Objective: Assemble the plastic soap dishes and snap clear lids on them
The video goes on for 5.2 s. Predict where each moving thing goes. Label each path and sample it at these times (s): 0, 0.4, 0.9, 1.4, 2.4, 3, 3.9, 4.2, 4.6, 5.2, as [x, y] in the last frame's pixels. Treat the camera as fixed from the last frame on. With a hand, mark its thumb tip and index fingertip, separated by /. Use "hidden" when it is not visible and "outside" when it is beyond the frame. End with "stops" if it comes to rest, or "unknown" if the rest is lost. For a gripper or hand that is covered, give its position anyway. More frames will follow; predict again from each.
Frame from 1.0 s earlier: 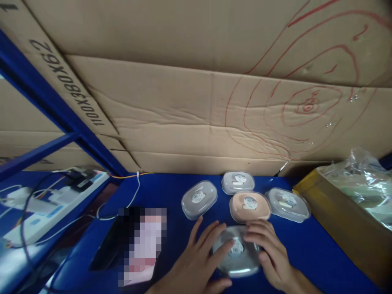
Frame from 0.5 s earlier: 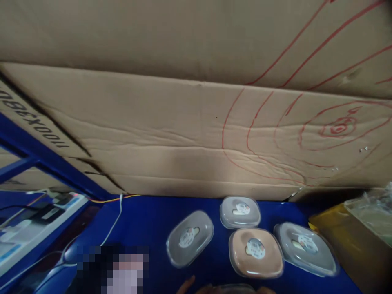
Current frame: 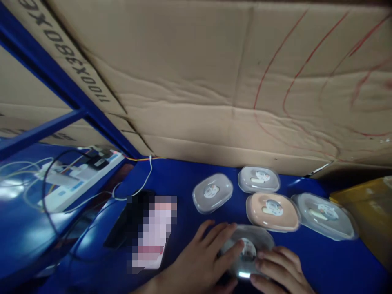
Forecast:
clear lid with sticker: [247, 249] [249, 253] [242, 257] [247, 236] [212, 230] stops
gray slotted soap tray: [247, 255] [247, 255] [247, 255] [243, 259] [235, 240] [232, 248] [230, 252] [231, 250] stops
clear lid with sticker: [273, 209] [273, 209] [273, 209] [273, 209] [273, 209] [282, 225] [289, 207] stops
peach slotted soap tray: [273, 212] [273, 212] [273, 212] [273, 212] [273, 212] [273, 212] [273, 212] [270, 228] [273, 226] [268, 236]
left hand: [235, 275]/[243, 243] [240, 286]/[246, 247] [235, 290]/[240, 252] outside/[234, 284] outside outside outside outside outside outside

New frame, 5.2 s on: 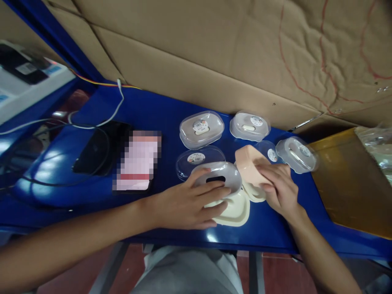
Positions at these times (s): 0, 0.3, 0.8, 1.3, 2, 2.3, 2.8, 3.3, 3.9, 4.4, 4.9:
peach slotted soap tray: [253, 165] [263, 159] [257, 157] [262, 160] [261, 159] [261, 159] [259, 159] [260, 159] [260, 160] [260, 161] [262, 164]
clear lid with sticker: [202, 127] [202, 127] [205, 126] [192, 107] [181, 117] [181, 117] hidden hidden hidden hidden hidden
gray slotted soap tray: [202, 131] [202, 131] [202, 131] [202, 131] [212, 127] [214, 123] [190, 104] [179, 118] stops
clear lid with sticker: [250, 125] [250, 125] [250, 125] [250, 125] [250, 125] [250, 125] [250, 125] [250, 125] [252, 123] [232, 109] [201, 110]
left hand: [218, 222]/[224, 206] [218, 217]/[224, 207] [210, 143]/[211, 119] [198, 121]/[190, 98] [216, 139]/[210, 130] [215, 126]/[211, 120] [190, 117]/[189, 109] [240, 132]/[247, 119] [250, 136]/[256, 120] [232, 119]/[236, 107] [220, 133]/[225, 121]
right hand: [262, 187]/[254, 169] [264, 184]/[260, 165] [250, 173]/[246, 161] [252, 181]/[249, 169] [249, 183]/[245, 171] [261, 175]/[259, 164] [257, 174]/[253, 163] [253, 176]/[247, 165] [252, 175]/[245, 164] [252, 174]/[245, 164] [279, 164]/[272, 151]

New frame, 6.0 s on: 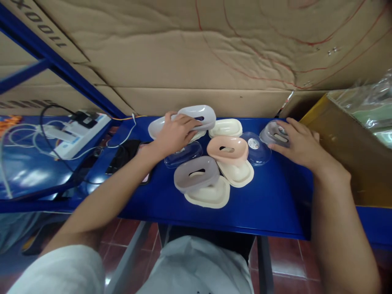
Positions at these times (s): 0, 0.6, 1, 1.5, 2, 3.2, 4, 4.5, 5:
gray slotted soap tray: [197, 174] [197, 174] [197, 174] [191, 178] [199, 186] [201, 147] [225, 113] [220, 114] [220, 114]
cream soap dish base: [208, 192] [208, 192] [208, 192] [208, 192] [205, 201] [203, 164] [227, 126] [224, 128] [224, 128]
peach slotted soap tray: [227, 149] [227, 149] [227, 149] [227, 149] [227, 149] hidden [212, 158] [257, 121] [266, 112]
cream soap dish base: [236, 170] [236, 170] [236, 170] [236, 170] [236, 170] [230, 171] [233, 166] [231, 178] [228, 195]
gray slotted soap tray: [196, 118] [199, 127] stops
clear lid with sticker: [281, 133] [283, 128] [274, 128] [274, 128] [274, 128] [274, 128] [274, 128] hidden hidden
gray slotted soap tray: [277, 137] [277, 137] [271, 136] [270, 134] [274, 121] [234, 133] stops
left hand: [196, 130]/[201, 125] [194, 146]/[202, 142] [168, 200]/[176, 195] [192, 203]/[192, 187] [199, 208]/[203, 196] [198, 167]/[198, 151] [224, 115]/[225, 115] [204, 130]/[213, 121] [225, 218]/[228, 198]
right hand: [269, 141]/[274, 123] [280, 128]/[278, 124] [271, 147]/[269, 138] [274, 137]/[275, 131] [296, 118]/[289, 114] [232, 179]/[221, 157] [232, 170]/[221, 162] [255, 140]/[261, 136] [269, 129]/[278, 117]

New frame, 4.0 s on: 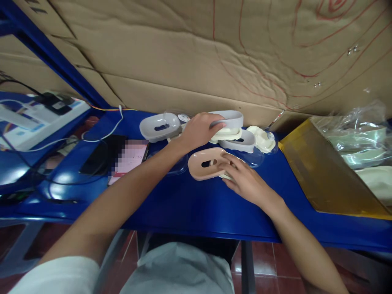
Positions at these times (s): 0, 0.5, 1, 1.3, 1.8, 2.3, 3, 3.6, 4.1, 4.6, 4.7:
clear lid with sticker: [176, 164] [176, 164] [176, 164] [176, 164] [170, 163] [217, 170] [220, 158] [213, 153] stops
peach slotted soap tray: [208, 163] [255, 134] [262, 126] [251, 132] stops
cream soap dish base: [228, 173] [227, 185] [220, 201] [218, 179] [246, 155] [270, 135] [271, 138] stops
left hand: [224, 124]/[224, 124] [205, 136]/[214, 128] [217, 224]/[221, 204] [220, 196]/[220, 180] [183, 176]/[182, 159] [204, 186]/[224, 178] [196, 179]/[198, 181] [201, 186]/[206, 187] [203, 190]/[205, 189] [201, 194]/[205, 190] [200, 195]/[206, 190]
right hand: [227, 177]/[217, 168] [252, 151]/[257, 148] [263, 142]/[271, 132] [249, 149]/[256, 130] [252, 156]/[254, 147] [272, 139]/[287, 127] [218, 173]/[207, 170] unknown

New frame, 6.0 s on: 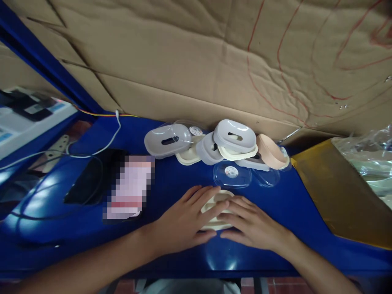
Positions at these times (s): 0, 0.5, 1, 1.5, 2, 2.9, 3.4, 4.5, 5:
clear lid with sticker: [232, 175] [232, 175] [232, 175] [232, 175] [231, 173] [220, 204] [219, 205] [280, 198] [283, 197]
peach slotted soap tray: [271, 151] [272, 148] [228, 185] [216, 200] [214, 204] [219, 207] [218, 208] [277, 200] [281, 198]
left hand: [213, 230]/[230, 205] [206, 223]/[222, 193] [203, 214]/[207, 170] [204, 216]/[220, 191] [203, 223]/[218, 188] [214, 230]/[221, 181] [212, 232]/[223, 187] [209, 211]/[224, 195] [208, 211]/[221, 201]
right hand: [224, 230]/[219, 219] [276, 164]/[279, 156] [243, 213]/[233, 202] [235, 221]/[227, 216] [243, 198]/[236, 181] [231, 228]/[221, 203] [228, 232]/[217, 204] [286, 216]/[279, 189] [277, 206]/[267, 196]

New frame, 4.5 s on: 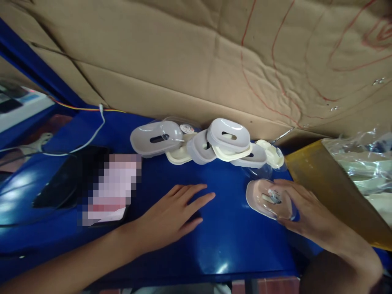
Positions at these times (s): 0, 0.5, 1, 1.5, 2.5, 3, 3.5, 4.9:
clear lid with sticker: [271, 198] [273, 197] [285, 201] [296, 205] stops
peach slotted soap tray: [268, 201] [271, 199] [298, 209] stops
cream soap dish base: [179, 154] [179, 154] [179, 154] [179, 154] [195, 181] [211, 207] [205, 203] hidden
gray slotted soap tray: [202, 147] [202, 147] [202, 147] [202, 147] [202, 147] [202, 147] [210, 175] [210, 192]
left hand: [199, 214]/[215, 196] [198, 213]/[212, 203] [198, 216]/[208, 208] [197, 206]/[205, 197] [189, 197]/[193, 198] [198, 229]/[202, 217] [190, 212]/[196, 209] [194, 204]/[207, 181]
right hand: [276, 216]/[270, 189] [268, 206]/[259, 197] [255, 185]/[256, 174] [251, 190]/[252, 175] [250, 189]/[251, 175] [233, 188]/[223, 173] [230, 196]/[224, 186] [223, 212]/[215, 198]

